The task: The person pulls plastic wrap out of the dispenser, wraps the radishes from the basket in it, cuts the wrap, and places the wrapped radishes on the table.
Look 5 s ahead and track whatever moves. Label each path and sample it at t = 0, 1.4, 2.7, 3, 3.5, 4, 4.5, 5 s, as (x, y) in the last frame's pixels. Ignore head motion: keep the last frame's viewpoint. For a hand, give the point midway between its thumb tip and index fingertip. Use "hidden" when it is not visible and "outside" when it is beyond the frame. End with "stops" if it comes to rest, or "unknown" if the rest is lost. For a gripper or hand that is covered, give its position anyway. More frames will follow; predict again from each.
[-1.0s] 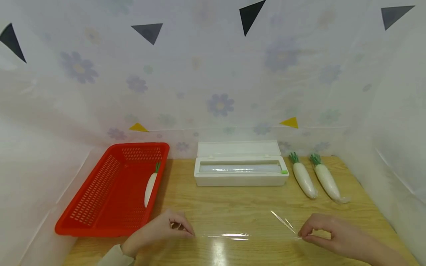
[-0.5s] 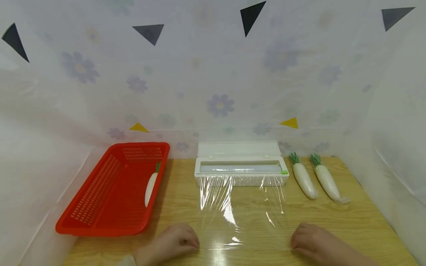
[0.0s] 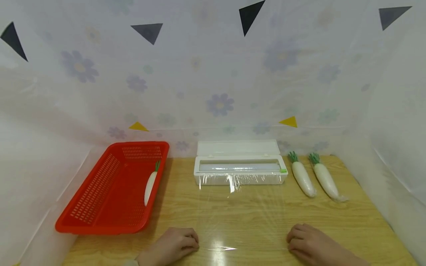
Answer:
white radish with green top: (150, 185) (150, 185) (150, 185) (150, 185) (146, 186) (140, 181) (138, 165) (174, 167)
left hand: (199, 251) (200, 252) (146, 167) (152, 179) (152, 183) (142, 181) (141, 166) (176, 169)
right hand: (289, 254) (286, 240) stops

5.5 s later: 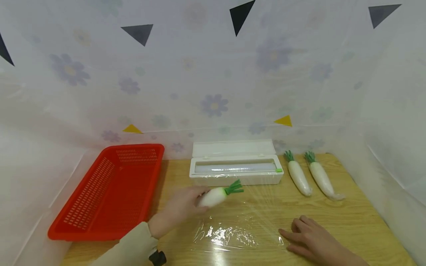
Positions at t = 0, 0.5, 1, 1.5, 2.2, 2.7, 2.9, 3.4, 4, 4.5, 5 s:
white radish with green top: (214, 197) (239, 218) (242, 225) (242, 224) (241, 225) (240, 224) (240, 224) (240, 224) (239, 220) (238, 218) (238, 223)
clear plastic wrap sheet: (238, 213) (238, 213) (238, 213) (238, 213) (238, 213) (238, 211) (238, 211) (238, 209) (238, 205) stops
left hand: (212, 200) (235, 220) (240, 226) (239, 225) (236, 223) (210, 246) (208, 251) (207, 244) (207, 215) stops
right hand: (284, 240) (284, 240) (284, 240) (284, 240) (285, 237) (287, 256) (287, 262) (286, 236) (284, 220) (282, 220) (282, 217)

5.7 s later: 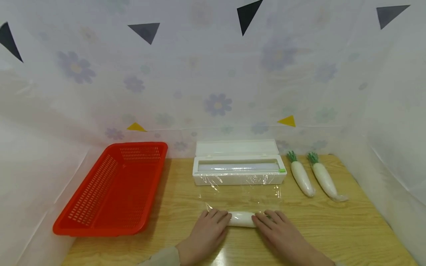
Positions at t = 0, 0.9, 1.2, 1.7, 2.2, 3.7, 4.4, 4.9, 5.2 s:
white radish with green top: (242, 219) (241, 207) (239, 204) (239, 198) (238, 194) stops
clear plastic wrap sheet: (241, 204) (241, 195) (240, 194) (239, 190) (239, 187) (223, 175) stops
left hand: (231, 222) (232, 205) (232, 204) (231, 197) (228, 192) (274, 173) (283, 171) stops
right hand: (257, 225) (252, 207) (252, 205) (252, 197) (251, 195) (281, 170) stops

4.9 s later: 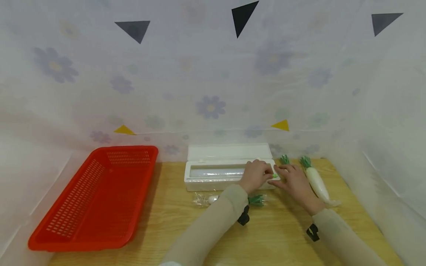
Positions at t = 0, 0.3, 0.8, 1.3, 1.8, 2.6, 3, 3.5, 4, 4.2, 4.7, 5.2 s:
white radish with green top: (216, 199) (216, 199) (216, 199) (216, 199) (216, 199) (216, 199) (216, 199) (216, 199) (216, 199) (232, 202) stops
clear plastic wrap sheet: (216, 192) (216, 192) (216, 192) (216, 192) (216, 192) (216, 192) (216, 192) (216, 192) (216, 192) (235, 208) (234, 201) (232, 206)
green cutter slider of the wrap dispenser: (275, 175) (274, 176) (268, 176) (239, 176) (225, 177) (196, 178) (189, 178) stops
left hand: (276, 177) (274, 177) (267, 177) (241, 177) (226, 178) (198, 179) (190, 179) (189, 179) (204, 183) (219, 199) (222, 202) (223, 201)
right hand: (275, 174) (274, 175) (274, 174) (275, 175) (276, 175) (275, 175) (275, 175) (274, 172) (260, 184) (247, 198) (245, 201) (245, 203)

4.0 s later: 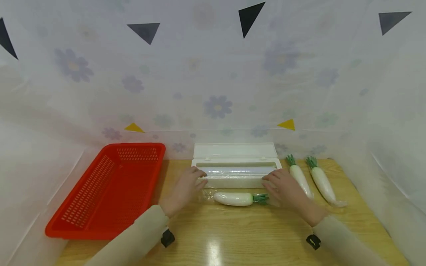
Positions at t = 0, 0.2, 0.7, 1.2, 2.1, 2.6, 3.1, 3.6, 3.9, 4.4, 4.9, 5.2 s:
white radish with green top: (238, 199) (237, 199) (237, 197) (237, 200) (235, 216) (234, 212) (233, 207) (232, 202) (231, 200) (233, 208) (237, 221) (237, 218)
clear plastic wrap sheet: (236, 194) (237, 195) (237, 194) (237, 197) (236, 213) (235, 210) (234, 207) (233, 203) (232, 201) (235, 208) (238, 221) (237, 218)
left hand: (209, 180) (223, 196) (227, 199) (227, 199) (226, 219) (225, 213) (224, 208) (223, 204) (222, 205) (224, 211) (226, 221) (225, 220)
right hand: (265, 183) (251, 196) (250, 199) (250, 202) (248, 220) (246, 210) (247, 205) (245, 203) (245, 201) (248, 210) (250, 218) (251, 218)

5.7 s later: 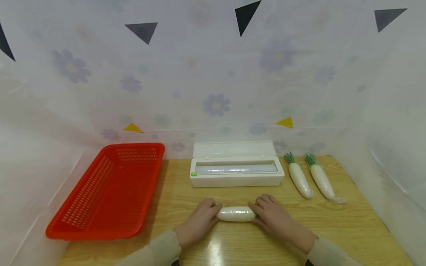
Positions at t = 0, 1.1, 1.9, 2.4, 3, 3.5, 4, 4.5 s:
white radish with green top: (237, 214) (236, 207) (240, 218) (239, 216) (238, 209) (237, 205) (238, 210) (237, 212)
clear plastic wrap sheet: (237, 214) (236, 207) (240, 218) (239, 216) (238, 209) (237, 205) (238, 210) (236, 212)

